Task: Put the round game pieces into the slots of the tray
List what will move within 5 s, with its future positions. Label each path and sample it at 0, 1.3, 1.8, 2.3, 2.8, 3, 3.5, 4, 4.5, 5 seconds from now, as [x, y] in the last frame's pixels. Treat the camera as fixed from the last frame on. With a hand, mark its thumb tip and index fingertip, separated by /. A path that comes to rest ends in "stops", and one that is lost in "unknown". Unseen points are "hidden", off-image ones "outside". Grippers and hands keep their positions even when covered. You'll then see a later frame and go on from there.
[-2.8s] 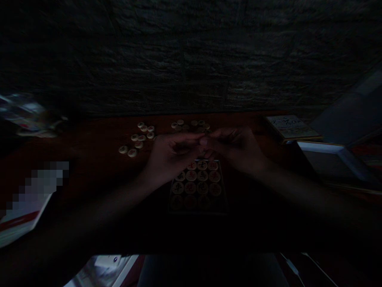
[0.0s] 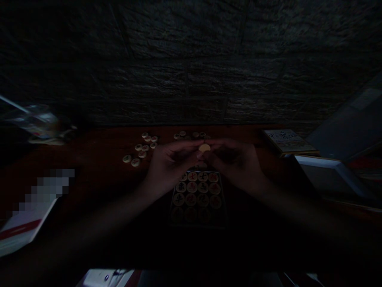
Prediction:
round wooden game piece with red character: [205, 148] [204, 153] [204, 154] [204, 153] [203, 152] [201, 150] [201, 154] [204, 154] [211, 197] [218, 213]
left hand: [206, 155]/[204, 143] [205, 153]/[205, 150] [208, 163]/[207, 153] [203, 152]/[203, 149] [204, 150]/[204, 147] [201, 148]/[200, 146] [205, 151]/[205, 151] [206, 152]/[202, 152] [202, 150]/[205, 157] [203, 151]/[205, 158]
right hand: [203, 159]/[201, 145] [200, 160]/[200, 154] [201, 159]/[204, 158] [198, 160]/[199, 155] [200, 159]/[198, 154] [202, 160]/[198, 149] [202, 163]/[197, 148] [204, 164]/[200, 155] [222, 204]/[213, 197] [229, 220]/[218, 216]

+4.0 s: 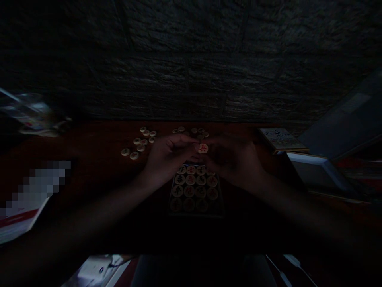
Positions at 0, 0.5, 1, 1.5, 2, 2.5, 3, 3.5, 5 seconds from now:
round wooden game piece with red character: [203, 148] [209, 188] [214, 204] [216, 206] [216, 206] hidden hidden hidden hidden
printed cardboard box lid: [315, 175] [315, 175] [315, 175] [315, 175] [315, 175] [315, 175] [315, 175] [315, 175] [249, 175]
left hand: [205, 146]/[201, 146] [201, 144]/[204, 151] [202, 146]/[204, 153] [201, 146]/[204, 152] [201, 147]/[205, 153] [198, 151]/[201, 152] unknown
right hand: [203, 158]/[199, 149] [218, 195]/[210, 188] [225, 210]/[214, 206] [239, 201]/[227, 190] [229, 211]/[212, 215] [195, 175]/[186, 180] [71, 181]/[51, 174] [179, 158]/[163, 151] [308, 150]/[295, 146]

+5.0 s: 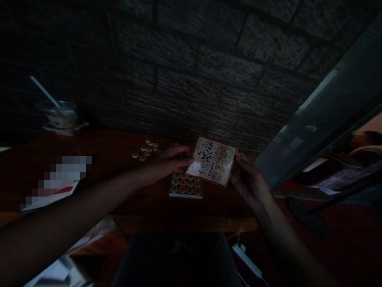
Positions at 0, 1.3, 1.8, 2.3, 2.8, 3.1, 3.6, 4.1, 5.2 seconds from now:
printed cardboard box lid: [213, 161] [190, 173] [190, 179] [188, 181] [189, 182] [189, 184] [189, 185] [193, 168] [197, 166]
right hand: [234, 156]/[232, 155] [202, 170]/[196, 166] [202, 177]/[196, 174] [199, 179]/[195, 179] [193, 178]/[196, 183] [193, 182]/[193, 179] [193, 174]/[195, 175] [196, 158]/[195, 159] [199, 151]/[197, 153]

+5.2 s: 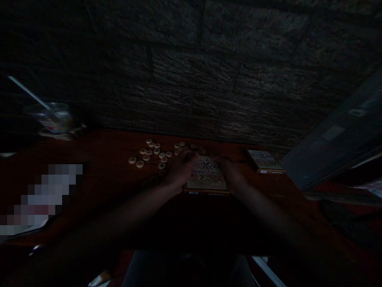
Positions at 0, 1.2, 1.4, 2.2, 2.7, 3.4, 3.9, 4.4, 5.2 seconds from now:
printed cardboard box lid: [207, 174] [203, 166] [204, 165] [205, 164] [240, 181] [276, 194] stops
left hand: [198, 153]/[197, 157] [204, 155]/[197, 151] [208, 157]/[200, 150] [206, 154]/[200, 150] [226, 173]/[227, 169] [271, 189]/[267, 184] [288, 213]/[280, 189] [291, 212]/[278, 187] [256, 164]/[255, 160]
right hand: [208, 154]/[206, 156] [204, 162]/[207, 154] [206, 161]/[213, 146] [209, 160]/[213, 148] [249, 178]/[246, 163] [291, 188]/[284, 177] [290, 187]/[284, 179] [287, 186]/[278, 178] [276, 166]/[270, 163]

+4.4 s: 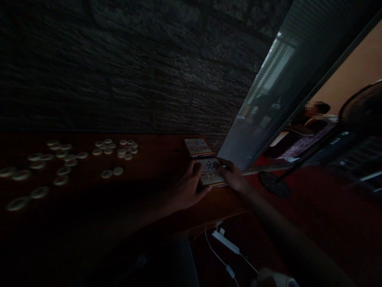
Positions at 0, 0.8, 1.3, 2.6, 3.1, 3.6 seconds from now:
printed cardboard box lid: [211, 172] [212, 173] [212, 173] [209, 168] [199, 173] [199, 173]
left hand: [211, 187]/[205, 167] [192, 151]/[193, 148] [209, 199]/[202, 158] [198, 164]/[192, 146] unknown
right hand: [215, 165]/[212, 161] [211, 150]/[207, 148] [223, 187]/[215, 157] [220, 179]/[215, 153] [135, 159]/[132, 154] [128, 147]/[129, 156]

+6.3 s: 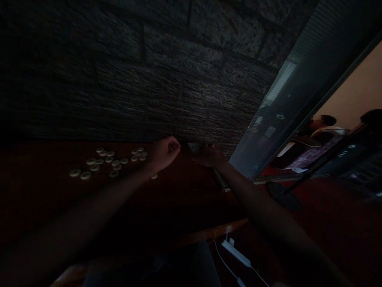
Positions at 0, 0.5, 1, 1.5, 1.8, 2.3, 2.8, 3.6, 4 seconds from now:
printed cardboard box lid: [223, 184] [223, 184] [238, 178] [222, 156] [219, 154] [218, 152] [215, 152] [212, 152] [212, 152]
closed printed chess box: [199, 150] [175, 195] [188, 189] [188, 189] [188, 189] [188, 189] [188, 189] [163, 193] [150, 189]
left hand: [178, 147]/[180, 148] [189, 156]/[190, 157] [227, 190]/[230, 185] [212, 165]/[215, 163] [211, 160]/[212, 159] [210, 158]/[210, 157] [204, 146]/[202, 142] [164, 173]/[164, 175] [154, 164]/[158, 165]
right hand: [191, 161]/[201, 146] [175, 200]/[183, 172] [238, 189]/[226, 181] [222, 167]/[215, 162] [220, 162]/[213, 157] [219, 160]/[212, 156] [222, 161]/[216, 149] [174, 200]/[171, 177] [168, 211]/[150, 168]

